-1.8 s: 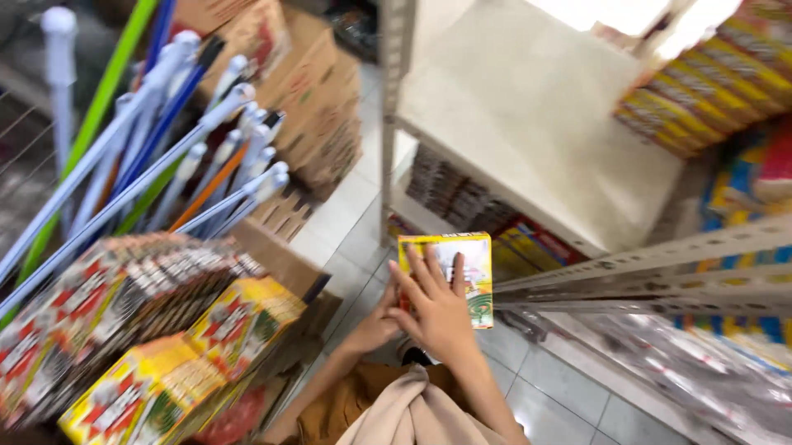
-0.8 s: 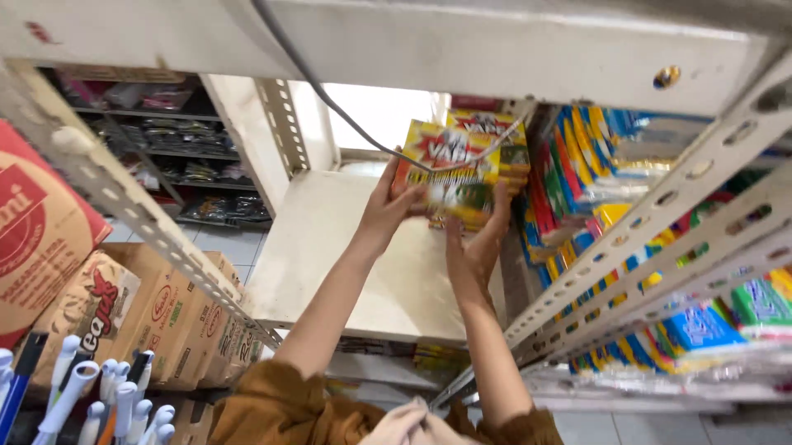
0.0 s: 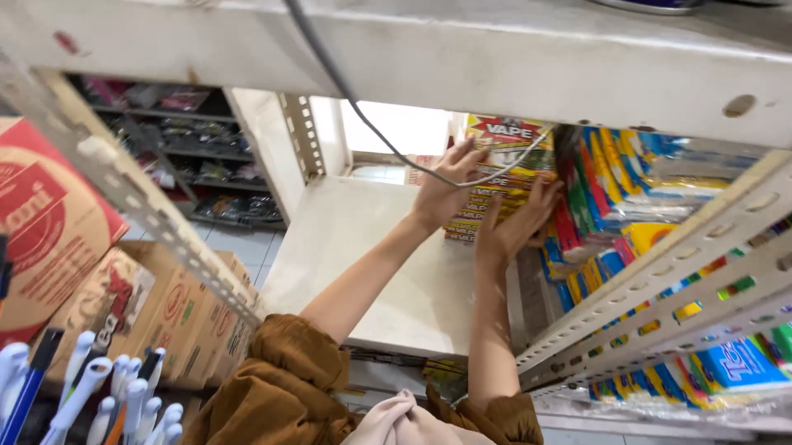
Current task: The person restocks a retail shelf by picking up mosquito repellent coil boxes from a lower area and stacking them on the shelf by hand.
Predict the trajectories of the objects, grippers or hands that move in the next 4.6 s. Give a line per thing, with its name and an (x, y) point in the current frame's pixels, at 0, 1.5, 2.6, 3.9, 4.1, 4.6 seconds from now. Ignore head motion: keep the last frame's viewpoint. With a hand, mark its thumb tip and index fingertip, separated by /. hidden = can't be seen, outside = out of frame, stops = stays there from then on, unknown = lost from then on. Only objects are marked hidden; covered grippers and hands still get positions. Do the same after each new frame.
yellow VAPE mosquito coil box: (507, 146) hidden hidden (537, 145) (537, 145) hidden
yellow VAPE mosquito coil box: hidden outside outside (391, 374) (434, 248) (532, 119)
left hand: (477, 174)/(484, 149) outside outside (366, 396)/(330, 336) (398, 282)/(370, 224) (497, 156)/(473, 117)
right hand: (498, 193)/(543, 177) outside outside (421, 430)/(444, 372) (453, 301)/(489, 263) (549, 149)/(599, 139)

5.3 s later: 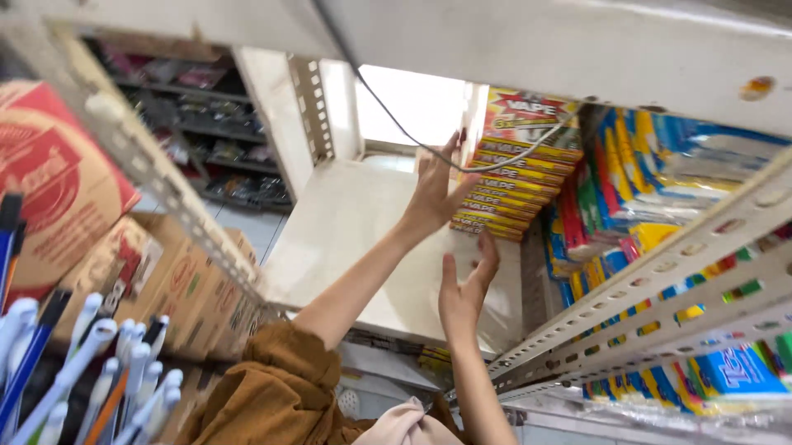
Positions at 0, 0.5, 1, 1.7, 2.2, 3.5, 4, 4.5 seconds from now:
yellow VAPE mosquito coil box: outside outside outside outside outside (419, 293) (511, 143) (530, 137)
left hand: (477, 172)/(457, 128) outside/(224, 433) outside outside outside (387, 335)/(361, 284) (457, 167)/(453, 126) (502, 138)/(490, 121)
right hand: (449, 254)/(487, 231) (275, 414)/(267, 401) outside outside outside (460, 342)/(468, 314) (518, 194)/(572, 183) (501, 171)/(547, 152)

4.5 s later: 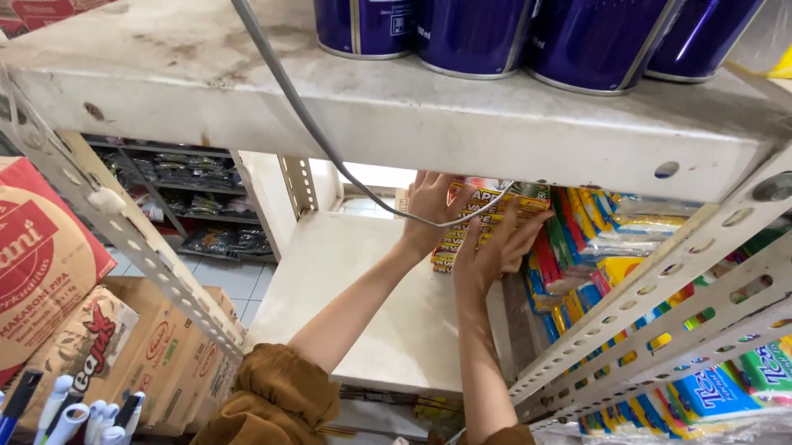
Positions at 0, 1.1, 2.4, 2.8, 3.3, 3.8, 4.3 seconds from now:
yellow VAPE mosquito coil box: (501, 188) (444, 199) stops
left hand: (475, 188)/(463, 173) outside outside outside outside outside outside
right hand: (477, 217)/(519, 198) outside outside outside outside outside outside

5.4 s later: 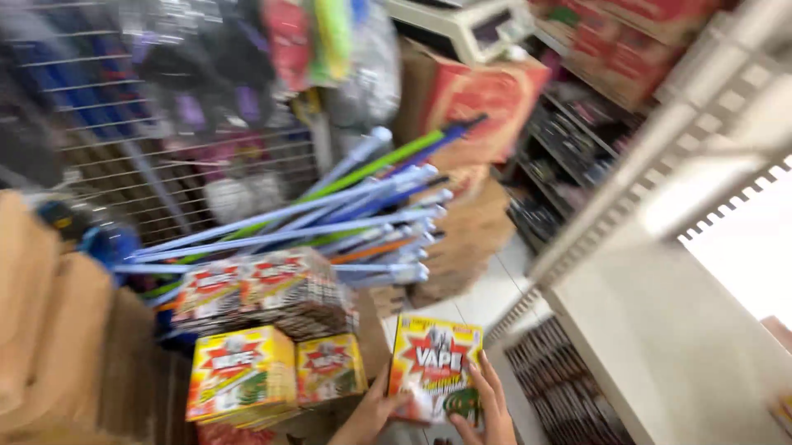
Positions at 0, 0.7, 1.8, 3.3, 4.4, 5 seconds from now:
yellow VAPE mosquito coil box: (436, 370) outside outside hidden hidden hidden
yellow VAPE mosquito coil box: (328, 368) hidden hidden (311, 386) (385, 400) (470, 444)
left hand: (406, 401)/(398, 356) outside outside (349, 414)/(320, 393) (363, 426)/(369, 400) outside/(442, 421)
right hand: (453, 414)/(473, 369) outside outside (372, 407)/(372, 393) (419, 428)/(424, 411) outside/(569, 438)

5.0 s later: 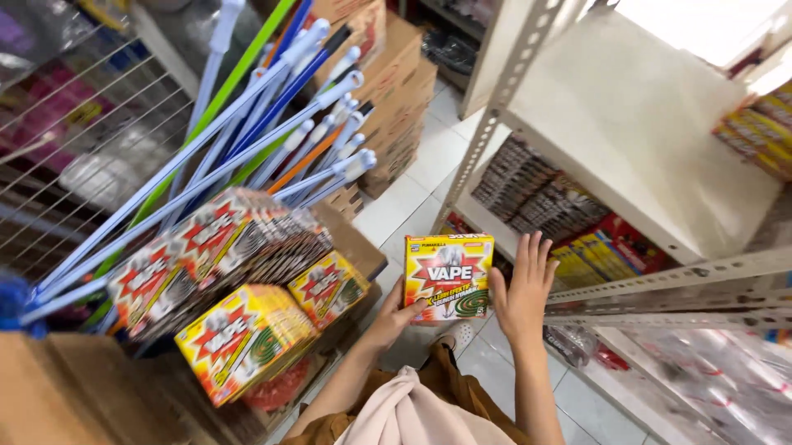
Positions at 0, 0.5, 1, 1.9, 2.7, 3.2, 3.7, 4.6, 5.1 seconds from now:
yellow VAPE mosquito coil box: (447, 279) (677, 214) outside outside outside stops
yellow VAPE mosquito coil box: (327, 288) (327, 288) (327, 288) (327, 288) (327, 288) (327, 288) (322, 284) (335, 274) (380, 251)
left hand: (423, 303)/(420, 274) (573, 244)/(572, 209) outside outside outside (526, 202)/(530, 184) (350, 291)/(319, 286) (366, 320)/(338, 295) (363, 285)/(369, 269)
right hand: (493, 267)/(523, 235) (674, 258)/(721, 218) outside outside outside (575, 171)/(573, 159) (362, 279)/(358, 266) (362, 275)/(368, 267) (401, 269)/(411, 237)

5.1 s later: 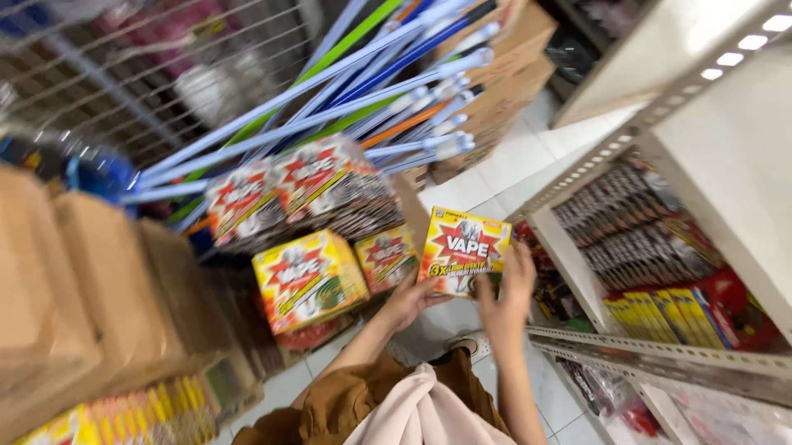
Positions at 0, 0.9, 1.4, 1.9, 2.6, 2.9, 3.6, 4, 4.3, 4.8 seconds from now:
yellow VAPE mosquito coil box: (464, 253) outside outside outside outside outside hidden hidden hidden hidden
yellow VAPE mosquito coil box: (387, 258) (387, 258) (387, 258) (387, 258) (387, 258) (387, 258) (387, 258) (379, 249) (393, 259) (456, 241)
left hand: (434, 279)/(441, 264) (762, 265)/(765, 235) outside outside outside outside (423, 273)/(413, 257) (402, 274)/(381, 259) (400, 276)/(385, 272) (435, 266)/(435, 241)
right hand: (485, 280)/(508, 254) outside outside outside outside outside (446, 262)/(442, 247) (405, 261)/(412, 251) (422, 260)/(424, 263) (479, 269)/(496, 244)

